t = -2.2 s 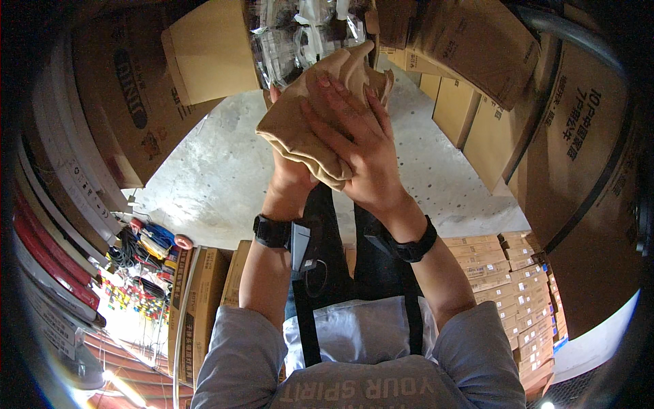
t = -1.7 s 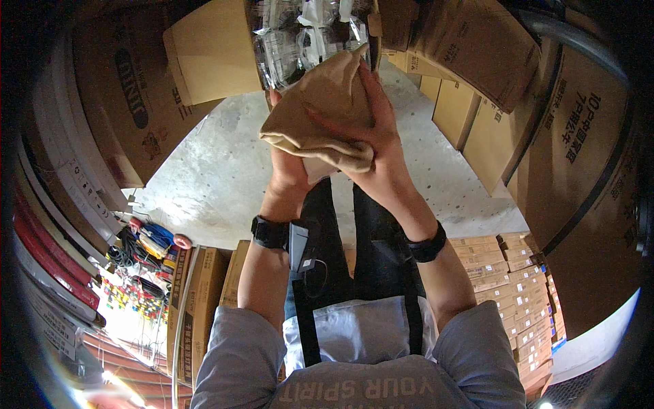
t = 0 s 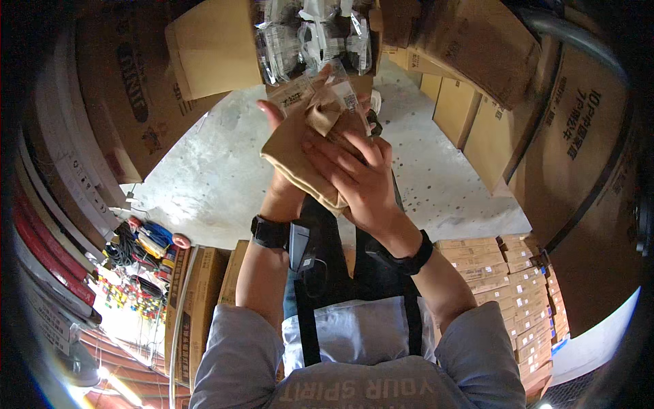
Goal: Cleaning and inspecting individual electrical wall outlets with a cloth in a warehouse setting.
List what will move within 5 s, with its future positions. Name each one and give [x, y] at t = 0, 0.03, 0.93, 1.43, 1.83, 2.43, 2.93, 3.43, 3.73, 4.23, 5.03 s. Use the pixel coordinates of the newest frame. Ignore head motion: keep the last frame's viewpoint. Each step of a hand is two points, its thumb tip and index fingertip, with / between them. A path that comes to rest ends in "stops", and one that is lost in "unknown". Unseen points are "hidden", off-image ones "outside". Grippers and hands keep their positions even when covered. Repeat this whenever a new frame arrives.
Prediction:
beige cleaning cloth: [315, 148] [315, 149] [322, 111] [328, 119] [331, 121] [318, 132] [303, 155] [341, 103] [293, 127] [338, 87] [315, 80]
white wall outlet in clear plastic bag: [321, 110] [321, 110] [325, 137] [325, 136] [323, 131] [311, 100] [312, 104] [316, 119] [323, 106] [311, 128] [283, 122]
left hand: [252, 103]/[331, 74] [249, 105]/[333, 73] [271, 112]/[326, 80] [264, 107]/[323, 89] [258, 98]/[323, 78] [231, 82]/[317, 45] [231, 94]/[305, 53] [246, 84]/[323, 54] [243, 81]/[326, 50] [272, 74]/[340, 66] [231, 75]/[301, 67]
right hand: [322, 179]/[314, 154] [323, 181]/[314, 156] [328, 151]/[328, 127] [334, 159]/[336, 143] [340, 154]/[335, 132] [333, 163]/[329, 140] [316, 191]/[309, 166] [338, 128]/[341, 99] [298, 162]/[295, 136] [341, 106]/[340, 73] [314, 100]/[318, 68]

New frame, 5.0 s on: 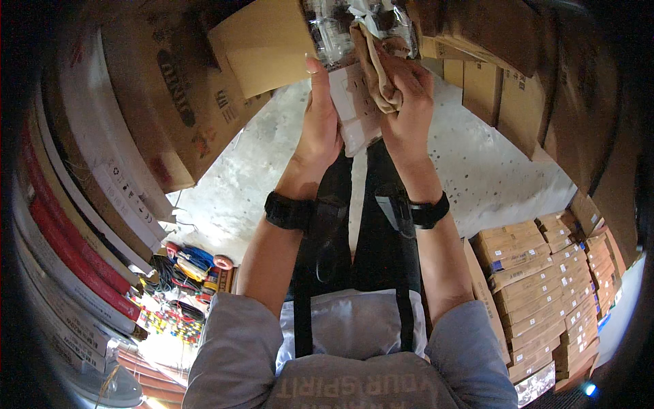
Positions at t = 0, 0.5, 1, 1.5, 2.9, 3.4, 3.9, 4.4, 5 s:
beige cleaning cloth: [378, 67] [416, 84] [399, 84] [446, 70] [457, 70] [458, 75] [439, 95] [445, 96] [449, 95]
white wall outlet in clear plastic bag: [356, 105] [366, 101] [367, 99] [365, 102] [388, 91] [388, 97] [387, 84] [392, 80] [393, 79]
left hand: [308, 61]/[361, 59] [321, 54]/[339, 57] [363, 66]/[357, 53] [323, 63]/[380, 51] [349, 46]/[399, 48] [342, 55]/[401, 53] [339, 54]/[376, 47] [340, 57]/[373, 42] [349, 53]/[352, 42]
right hand: [378, 86]/[380, 56] [402, 103]/[400, 85] [393, 104]/[395, 88] [443, 87]/[444, 77] [452, 92]/[458, 74] [454, 88]/[455, 81] [448, 94]/[438, 84] [445, 98]/[438, 80] [442, 98]/[439, 76]

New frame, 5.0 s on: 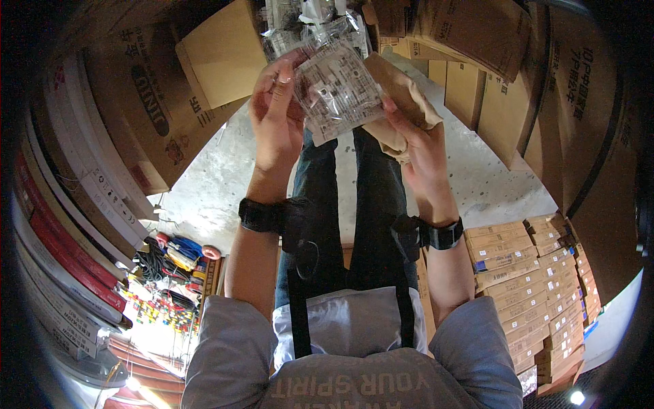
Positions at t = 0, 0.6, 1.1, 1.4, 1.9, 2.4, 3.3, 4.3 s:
beige cleaning cloth: [403, 105] [406, 104] [400, 105] [412, 102] [412, 105] [464, 100] [444, 38] [560, 43]
white wall outlet in clear plastic bag: [337, 92] [340, 99] [334, 101] [345, 97] [350, 109] [382, 102] [326, 40] [425, 99]
left hand: [286, 71]/[296, 55] [273, 63]/[292, 56] [268, 67]/[282, 63] [278, 68]/[283, 59] [322, 51]/[322, 48] [234, 46]/[277, 33] [202, 43]/[252, 19] [284, 38]/[431, 11]
right hand: [391, 109]/[394, 84] [393, 109]/[393, 92] [387, 109]/[388, 94] [397, 113]/[401, 96] [404, 120]/[404, 110] [446, 118]/[442, 97] [421, 49]/[406, 31] [538, 96]/[547, 54]

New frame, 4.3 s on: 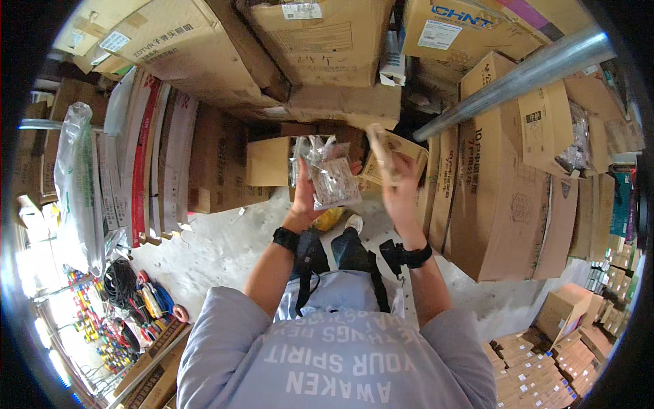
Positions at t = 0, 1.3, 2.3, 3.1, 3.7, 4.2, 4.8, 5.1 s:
beige cleaning cloth: [381, 153] [293, 191] [302, 192] [301, 182] [292, 199] [296, 185] stops
white wall outlet in clear plastic bag: [333, 181] [300, 184] [307, 186] [300, 189] [295, 191] [296, 200] hidden hidden
left hand: [301, 157]/[341, 155] [282, 162]/[316, 164] [289, 167]/[315, 165] [293, 179]/[312, 178] [279, 174]/[305, 173] stops
right hand: [372, 175]/[376, 159] [298, 209]/[293, 188] [299, 208]/[301, 189] [299, 197]/[301, 177] [291, 216]/[291, 194] [297, 199]/[298, 179] stops

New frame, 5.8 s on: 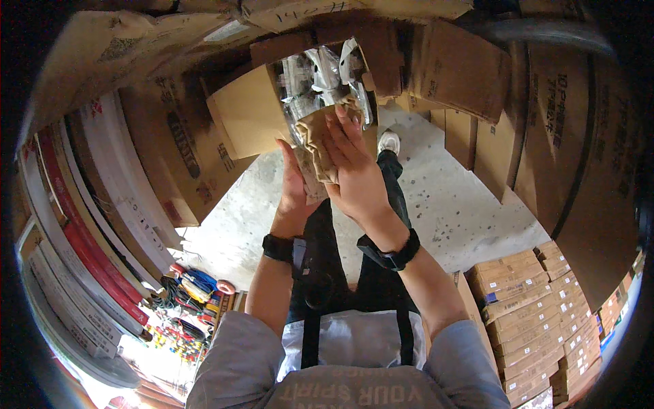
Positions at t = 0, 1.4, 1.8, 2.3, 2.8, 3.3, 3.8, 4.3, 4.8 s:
beige cleaning cloth: [325, 139] [354, 175] [354, 138] [341, 146] [320, 152] [320, 168] [350, 168] [343, 179] [346, 175]
white wall outlet in clear plastic bag: [319, 172] [325, 172] [338, 175] [333, 175] [327, 173] [327, 168] [327, 163] [328, 152] [328, 150]
left hand: [280, 138]/[324, 120] [281, 142]/[332, 123] [303, 140]/[343, 133] [296, 138]/[337, 125] [284, 142]/[329, 124] [278, 140]/[335, 122] [281, 132]/[335, 113] stops
right hand: [330, 165]/[324, 134] [359, 195]/[352, 165] [357, 155]/[354, 126] [346, 168]/[339, 138] [327, 180]/[315, 148] [337, 198]/[324, 168] [351, 194]/[349, 165] [352, 209]/[343, 184] [350, 208]/[351, 179]

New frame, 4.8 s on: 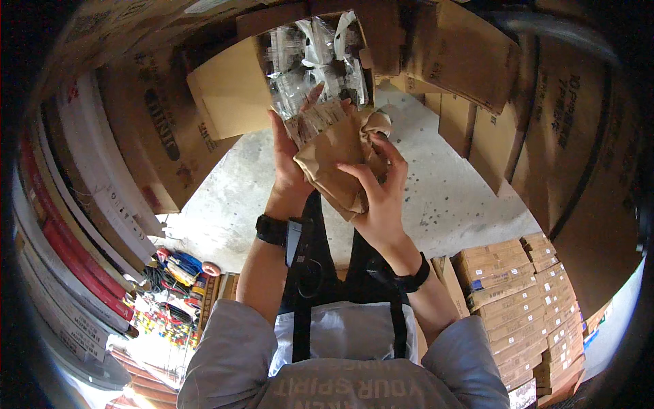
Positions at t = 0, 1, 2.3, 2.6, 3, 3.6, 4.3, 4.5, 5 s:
beige cleaning cloth: [337, 160] [335, 162] [354, 168] [352, 166] [324, 167] [342, 154] [336, 156] [326, 165] [351, 154]
right hand: [340, 195]/[343, 165] [333, 200]/[329, 158] [340, 201]/[341, 174] [339, 202]/[340, 173] [333, 204]/[329, 175] [337, 194]/[335, 157] [331, 196]/[330, 163] [329, 201]/[326, 169] [338, 192]/[340, 162]

